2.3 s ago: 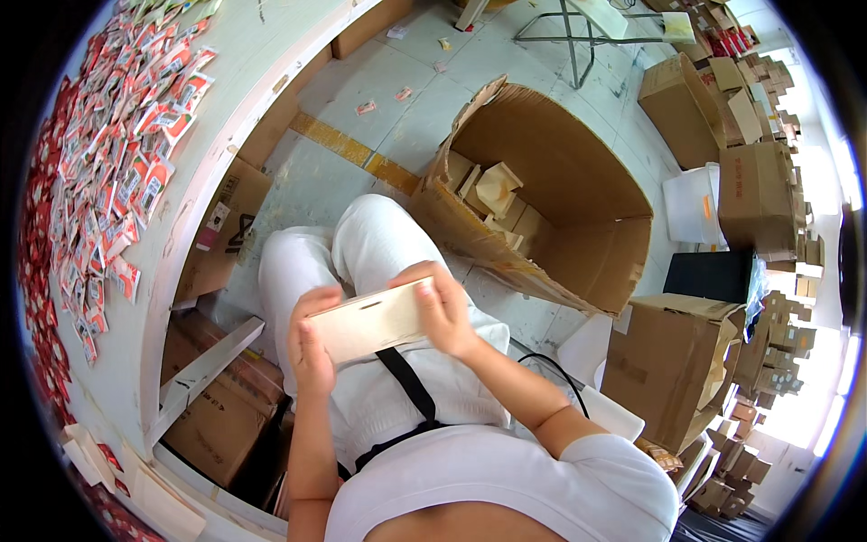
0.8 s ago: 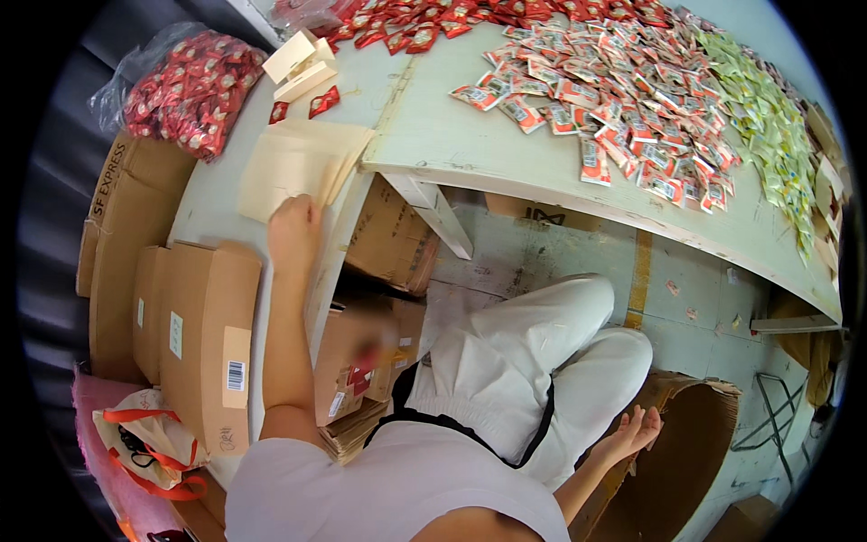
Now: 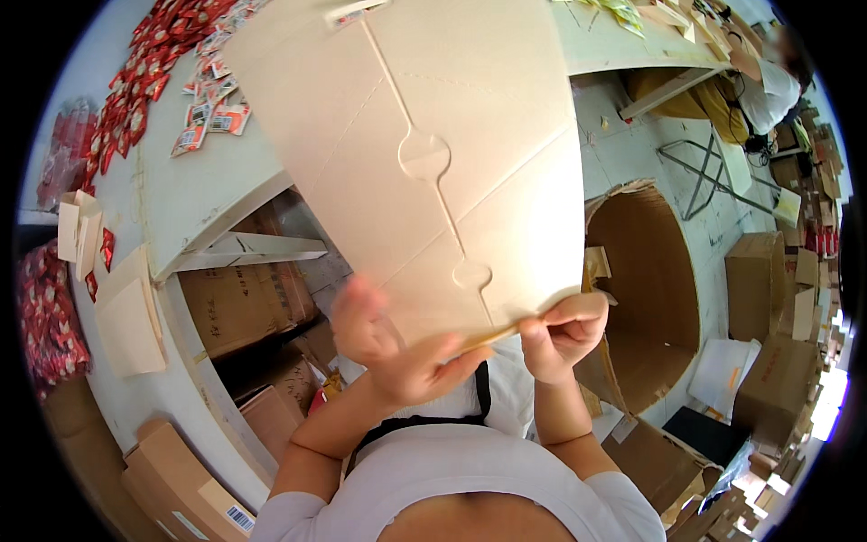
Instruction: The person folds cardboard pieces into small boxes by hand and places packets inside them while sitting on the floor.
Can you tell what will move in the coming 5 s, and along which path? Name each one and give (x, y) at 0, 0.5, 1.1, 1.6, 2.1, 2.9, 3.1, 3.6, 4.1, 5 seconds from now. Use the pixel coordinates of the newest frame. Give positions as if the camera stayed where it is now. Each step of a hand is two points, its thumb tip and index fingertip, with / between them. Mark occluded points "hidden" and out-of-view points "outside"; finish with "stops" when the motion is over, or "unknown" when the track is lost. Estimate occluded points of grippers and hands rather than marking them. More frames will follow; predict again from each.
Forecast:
cream die-cut cardboard box: (427, 169) (422, 168) (420, 168) (413, 173) (416, 195) (397, 191) (386, 261) (498, 273) (520, 150) (465, 147)
left hand: (475, 337)/(449, 318) (460, 281)/(459, 258) (456, 273)/(458, 264) (455, 286)/(455, 275) (436, 291)/(439, 282) (458, 299)/(457, 289) (481, 337)/(479, 329) (371, 277)/(382, 251) (445, 243)/(450, 232) (465, 267)/(463, 253)
right hand: (510, 336)/(559, 306) (494, 284)/(535, 226) (484, 282)/(517, 242) (483, 279)/(507, 242) (473, 310)/(468, 299) (515, 263)/(485, 260) (540, 258)/(512, 277) (623, 245)/(605, 270) (524, 324)/(586, 240) (492, 270)/(520, 236)

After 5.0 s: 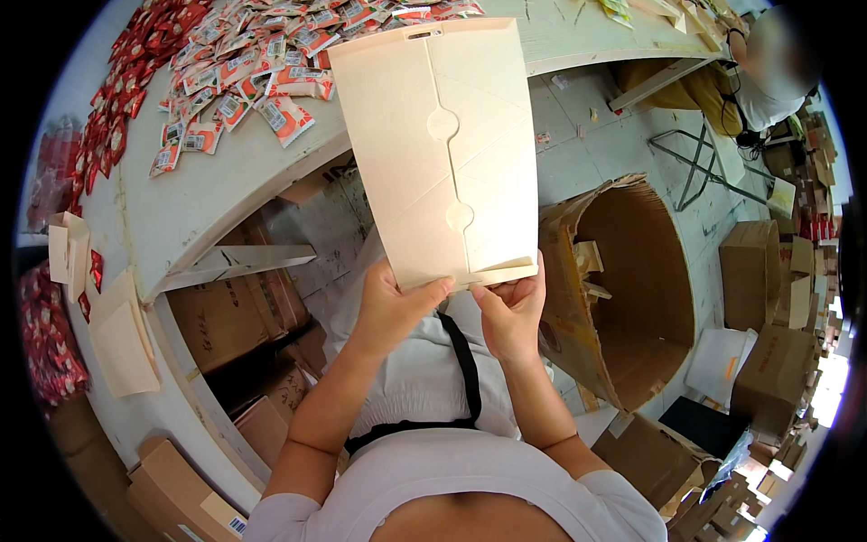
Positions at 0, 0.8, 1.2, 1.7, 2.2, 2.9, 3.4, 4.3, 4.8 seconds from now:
cream die-cut cardboard box: (444, 156) (423, 184) (439, 241) (465, 273) (469, 300) (458, 231) (456, 228) (412, 241) (391, 260)
left hand: (448, 281)/(446, 267) (448, 306)/(440, 272) (427, 275)/(424, 247) (454, 314)/(462, 281) (447, 318)/(456, 269) (436, 281)/(436, 261) (449, 299)/(439, 284) (376, 245)/(381, 225) (315, 230)/(383, 212)
right hand: (476, 283)/(504, 247) (510, 273)/(523, 231) (471, 281)/(517, 221) (473, 299)/(532, 227) (499, 310)/(519, 245) (443, 273)/(452, 234) (459, 278)/(451, 257) (411, 286)/(424, 228) (392, 324)/(394, 297)

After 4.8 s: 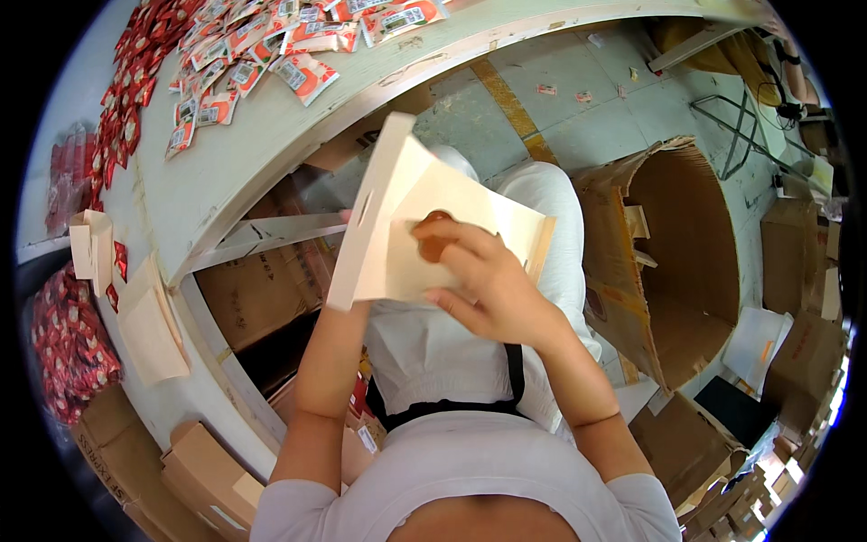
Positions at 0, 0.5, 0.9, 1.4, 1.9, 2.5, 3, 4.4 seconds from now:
cream die-cut cardboard box: (433, 224) (447, 261) (468, 231) (477, 247) (464, 289) (446, 28) hidden hidden
left hand: (346, 194)/(423, 171) (380, 255)/(431, 193) (436, 272)/(428, 193) (477, 282)/(446, 235) (433, 395)/(426, 258) (519, 93)/(393, 10) unknown
right hand: (436, 295)/(438, 265) (427, 329)/(417, 268) (456, 323)/(438, 280) (466, 345)/(462, 334) (464, 358)/(451, 339) (529, 65)/(532, 51) unknown

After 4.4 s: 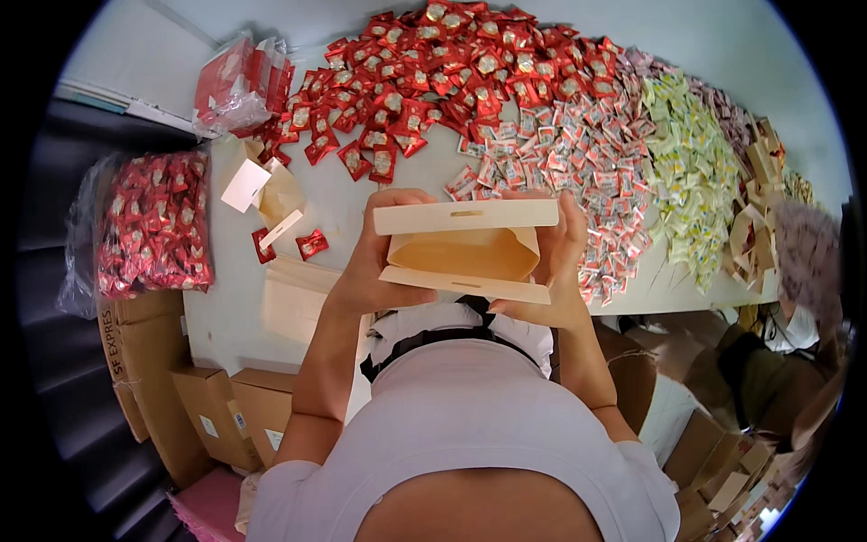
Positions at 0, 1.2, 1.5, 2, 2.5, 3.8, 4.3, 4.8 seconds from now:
cream die-cut cardboard box: (463, 251) (454, 256) (453, 253) (481, 255) (485, 282) (460, 326) (447, 330) (450, 328)
left hand: (436, 295)/(415, 203) (438, 308)/(390, 240) (446, 299)/(398, 243) (407, 327)/(421, 234) (463, 261)/(488, 249) (457, 291)/(464, 268) (442, 295)/(448, 270) (446, 291)/(455, 273)
right hand: (488, 314)/(555, 188) (472, 301)/(531, 190) (470, 295)/(522, 198) (491, 281)/(523, 204) (474, 310)/(499, 234) (477, 314)/(491, 310) (468, 314)/(472, 303) (481, 295)/(482, 295)

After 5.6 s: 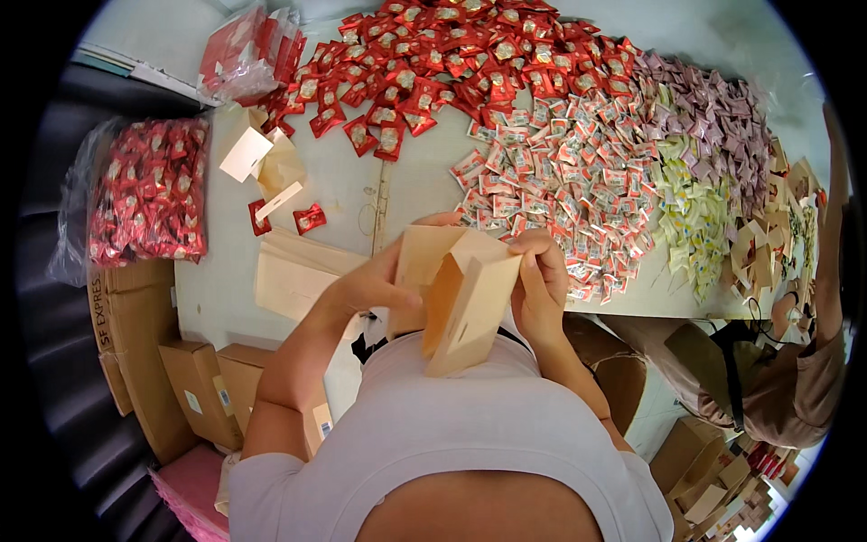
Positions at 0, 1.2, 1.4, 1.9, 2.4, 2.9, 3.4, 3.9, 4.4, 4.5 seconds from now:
cream die-cut cardboard box: (454, 291) (453, 248) (456, 242) (475, 201) (388, 210) (392, 223) (412, 250) (506, 272) (572, 237) (577, 240)
handful of assorted candy packets: hidden hidden hidden hidden hidden (537, 81) (565, 106) (563, 103) (692, 166) (686, 165)
left hand: (424, 296)/(445, 208) (430, 259)/(417, 204) (441, 254)/(421, 198) (421, 229)/(404, 179) (375, 227)/(356, 207) (374, 243)/(367, 212) (393, 264)/(390, 243) (503, 312)/(489, 274) (568, 251)/(557, 242) (572, 251)/(561, 242)
right hand: (528, 253)/(514, 254) (481, 242)/(482, 203) (470, 249)/(480, 196) (500, 215)/(502, 197) (487, 130)/(510, 110) (523, 105)/(529, 86) (557, 132)/(557, 106) (558, 127)/(562, 105) (685, 164)/(697, 162) (679, 161)/(691, 155)

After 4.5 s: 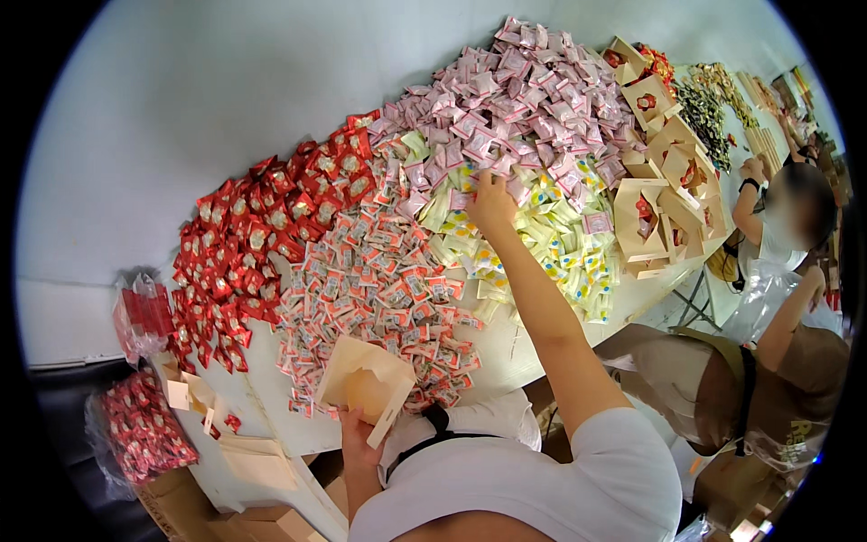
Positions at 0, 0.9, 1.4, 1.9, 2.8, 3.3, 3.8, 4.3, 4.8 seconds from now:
cream die-cut cardboard box: (366, 386) (373, 388) (380, 383) (419, 362) (422, 373) (422, 370) (423, 362) (428, 348) (435, 352)
handful of assorted candy packets: (485, 194) (562, 263) (556, 264) (464, 347) (444, 372) (428, 369) (424, 362) (424, 349) (431, 362)
left hand: (356, 405)/(355, 394) (370, 410)/(347, 394) (376, 407)/(352, 390) (421, 376)/(384, 349) (422, 390)/(391, 360) (427, 392)/(393, 363) (425, 387)/(392, 354) (426, 369)/(398, 340) (431, 378)/(399, 344)
right hand: (473, 197)/(486, 175) (553, 251)/(561, 241) (539, 245)/(545, 236) (462, 363)/(448, 339) (454, 339)/(454, 316) (446, 385)/(435, 369) (440, 375)/(433, 362) (439, 360)/(431, 346) (444, 366)/(438, 348)

